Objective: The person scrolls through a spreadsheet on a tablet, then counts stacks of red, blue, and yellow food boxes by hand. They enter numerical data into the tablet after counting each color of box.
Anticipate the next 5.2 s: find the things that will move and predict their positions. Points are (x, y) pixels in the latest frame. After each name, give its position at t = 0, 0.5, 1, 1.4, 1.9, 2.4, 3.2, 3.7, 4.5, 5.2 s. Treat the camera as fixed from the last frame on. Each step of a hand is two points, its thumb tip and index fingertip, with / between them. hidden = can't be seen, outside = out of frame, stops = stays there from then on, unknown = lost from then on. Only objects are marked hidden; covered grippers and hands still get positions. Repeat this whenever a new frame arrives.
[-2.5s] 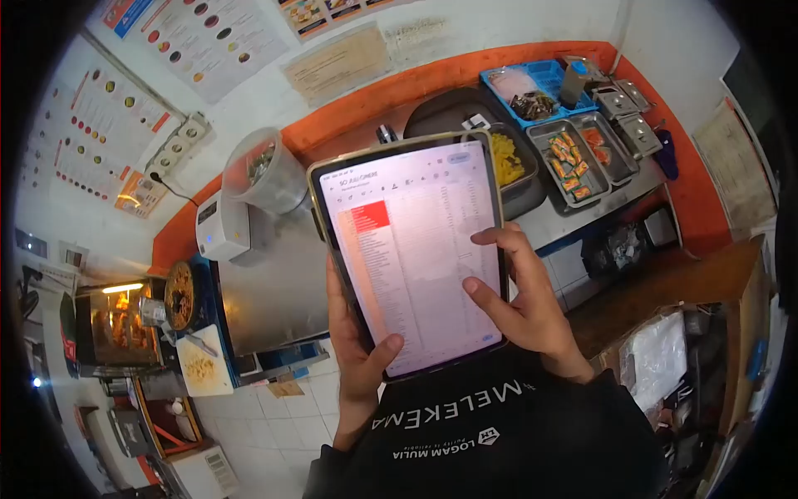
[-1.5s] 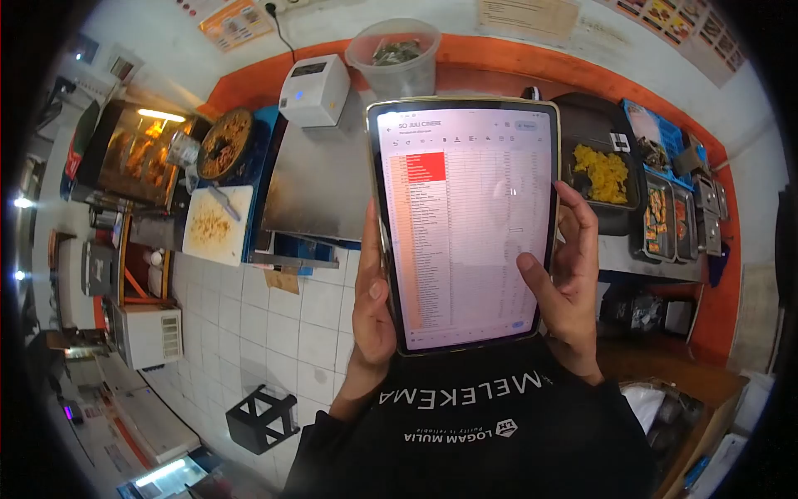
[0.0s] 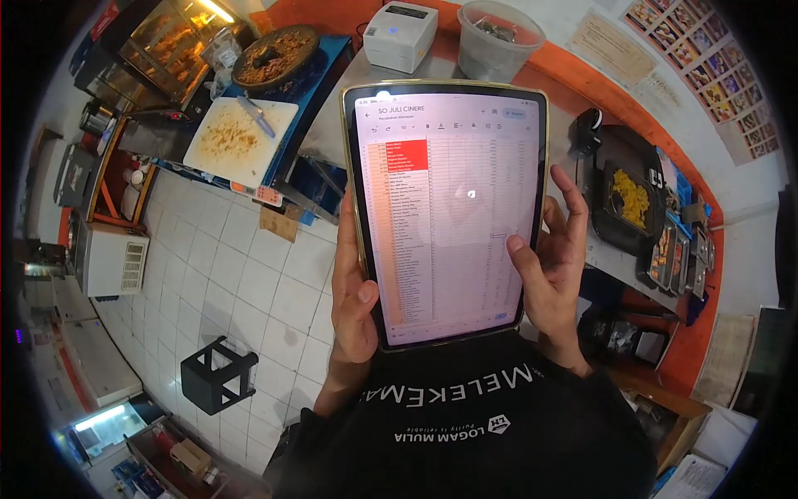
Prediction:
tablet with gold-edged case: (445, 215) (451, 226) (437, 229) (437, 225) (425, 222) (399, 226) (331, 259) (325, 268) (318, 285) (368, 258)
left hand: (370, 283)/(346, 196) (380, 298)/(353, 200) (377, 305)/(343, 207) (376, 304)/(342, 202) (364, 300)/(334, 199) (344, 310)/(311, 209) (307, 344)/(255, 255) (308, 352)/(251, 266) (329, 375)/(248, 305) (381, 363)/(266, 293)
right hand: (515, 239)/(557, 170) (513, 249)/(561, 185) (504, 251)/(552, 183) (502, 247)/(553, 180) (493, 243)/(543, 176) (471, 244)/(524, 172) (408, 268)/(442, 179) (415, 269)/(433, 178) (405, 306)/(408, 190) (488, 297)/(449, 174)

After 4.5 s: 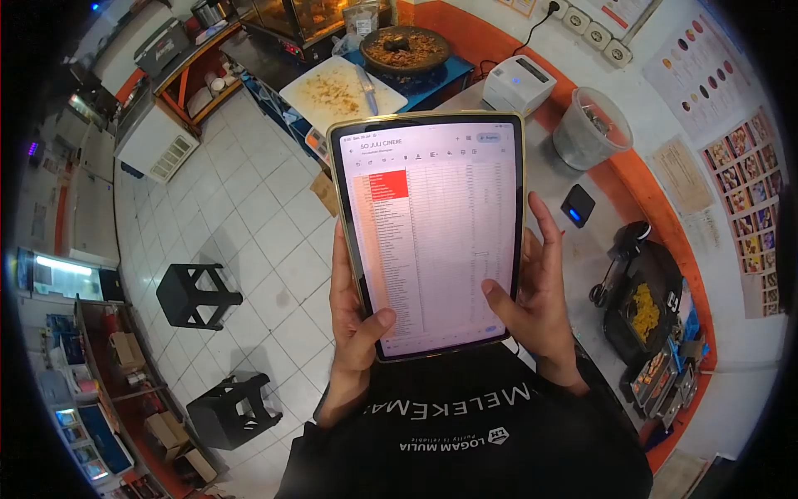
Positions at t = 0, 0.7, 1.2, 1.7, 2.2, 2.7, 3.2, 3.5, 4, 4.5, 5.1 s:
tablet with gold-edged case: (431, 235) (485, 231) (507, 231) (512, 245) (419, 285) (346, 295) (262, 257) (217, 242) (147, 220) (132, 160) (153, 87)
small black digital scale: (577, 206) (577, 206) (577, 206) (577, 206) (577, 206) (582, 201) (583, 197) (545, 166) (311, 133) (279, 78) (280, 79)
left hand: (398, 312)/(342, 225) (456, 316)/(384, 219) (483, 314)/(407, 223) (488, 328)/(393, 256) (413, 357)/(341, 302) (338, 354)/(273, 319) (262, 311)/(201, 289) (213, 285)/(173, 280) (140, 241)/(129, 249) (125, 156)/(114, 174) (154, 80)/(142, 90)
right hand: (488, 282)/(530, 201) (542, 305)/(559, 204) (560, 295)/(575, 210) (570, 294)/(575, 219) (547, 267)/(548, 234) (572, 203)/(601, 206) (573, 198)/(605, 202) (536, 169)/(571, 166) (291, 142)/(321, 105) (259, 81)/(283, 59) (338, 2)/(348, 9)

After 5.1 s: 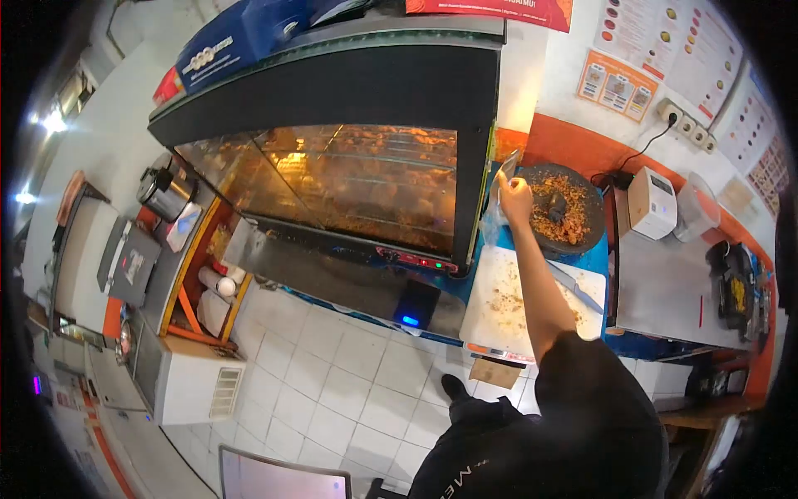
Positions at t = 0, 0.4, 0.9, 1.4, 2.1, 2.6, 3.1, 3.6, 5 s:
tablet with gold-edged case: (284, 479) (265, 451) (240, 421) (239, 409) (227, 413) (229, 411) (230, 408) (242, 412) (235, 420)
silver foil pouch: (505, 175) (506, 168) (554, 261) (411, 310) (398, 287) (397, 291) (385, 293) stops
left hand: (284, 478)/(253, 483) (272, 460)/(239, 464) (243, 451)/(218, 436) (237, 441)/(214, 425) (224, 441)/(206, 426) (226, 439)/(207, 423) (224, 438)/(205, 418) (231, 450)/(211, 413) (225, 450)/(220, 412)
right hand: (501, 175)/(512, 183) (517, 150)/(518, 159) (564, 251)/(569, 248) (418, 303)/(420, 299) (390, 276)/(399, 264) (387, 274)/(394, 265) (303, 341)/(303, 321) (252, 430)/(253, 399) (271, 443)/(249, 395)

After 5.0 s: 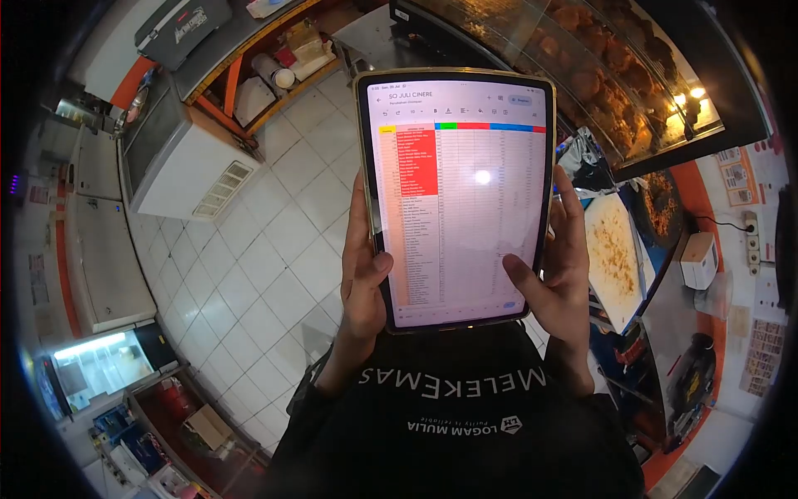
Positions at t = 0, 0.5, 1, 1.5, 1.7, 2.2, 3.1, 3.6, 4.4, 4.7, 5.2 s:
tablet with gold-edged case: (458, 200) (463, 199) (436, 210) (437, 217) (441, 219) (444, 222) (461, 216) (482, 209) (490, 206) (490, 207) (383, 221)
left hand: (391, 255)/(362, 181) (395, 251)/(369, 178) (382, 270)/(351, 188) (374, 275)/(353, 194) (376, 275)/(354, 196) (380, 280)/(357, 199) (409, 276)/(373, 190) (428, 283)/(389, 177) (474, 271)/(405, 173) (451, 266)/(399, 186) (346, 273)/(320, 223)
right hand: (510, 260)/(560, 171) (512, 275)/(564, 175) (487, 264)/(538, 175) (502, 281)/(541, 184) (512, 288)/(548, 188) (506, 286)/(547, 192) (503, 306)/(564, 196) (525, 279)/(565, 199) (548, 264)/(570, 208) (548, 258)/(563, 213) (606, 173)/(615, 164)

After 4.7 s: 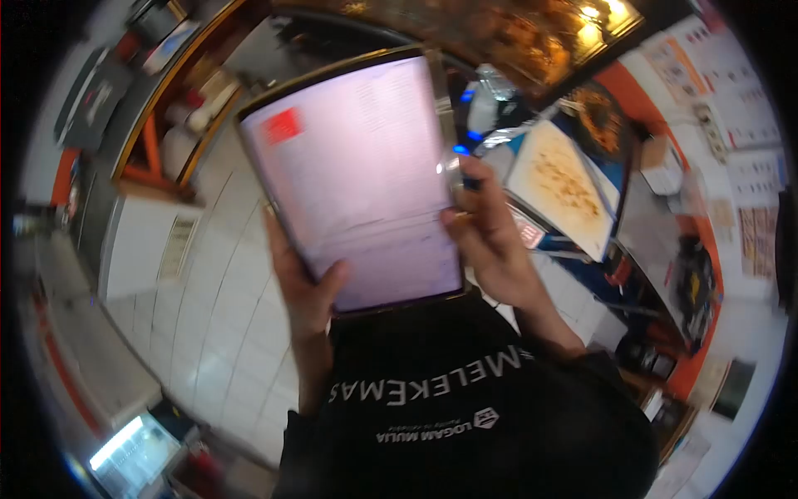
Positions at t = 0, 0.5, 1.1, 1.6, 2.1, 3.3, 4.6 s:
tablet with gold-edged case: (362, 185) (282, 234) (313, 182) (357, 134) (363, 124) (342, 118) (361, 99)
silver foil pouch: (494, 106) (499, 104) (495, 102) (490, 93) (481, 84) (502, 96) (654, 91)
left hand: (343, 261)/(275, 196) (255, 299)/(230, 256) (292, 243)/(248, 203) (340, 184)/(287, 147) (350, 164)/(297, 135) (345, 167)/(273, 149) (363, 134)/(294, 118)
right hand: (448, 217)/(450, 160) (520, 103)/(528, 90) (508, 88)/(511, 84) (500, 76)/(499, 70) (500, 77)/(495, 70) (518, 89)/(520, 86) (666, 82)/(666, 85)

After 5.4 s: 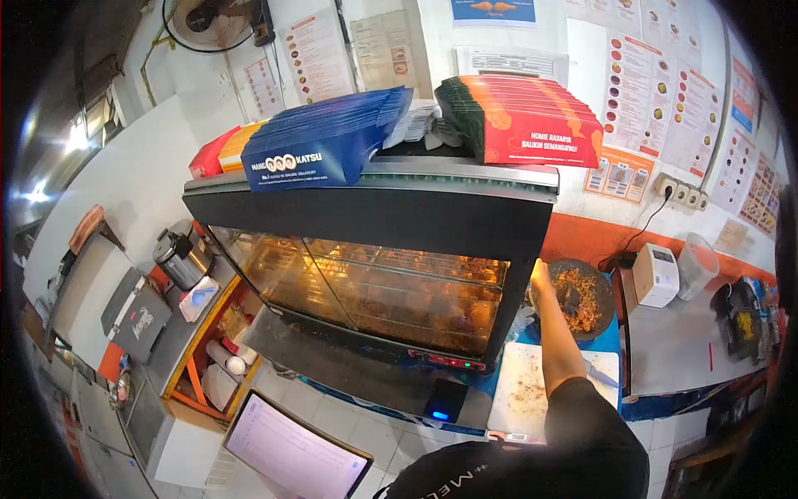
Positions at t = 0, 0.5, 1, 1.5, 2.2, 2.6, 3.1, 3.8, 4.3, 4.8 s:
tablet with gold-edged case: (297, 450) (318, 401) (324, 356) (326, 337) (330, 333) (327, 333) (315, 332) (299, 336) (296, 330) (299, 326)
left hand: (283, 477)/(255, 453) (314, 446)/(269, 416) (313, 397)/(286, 359) (306, 378)/(290, 333) (304, 366)/(298, 322) (300, 367)/(294, 324) (288, 365)/(279, 324) (275, 366)/(267, 330) (268, 360)/(266, 329) (270, 352)/(269, 322)
right hand: (524, 263)/(528, 261) (421, 376)/(413, 363) (364, 387)/(365, 336) (350, 330)/(366, 309) (360, 339)/(378, 305) (363, 330)/(385, 307) (371, 356)/(377, 334) (329, 382)/(348, 333) (325, 379)/(342, 325) (326, 378)/(347, 320)

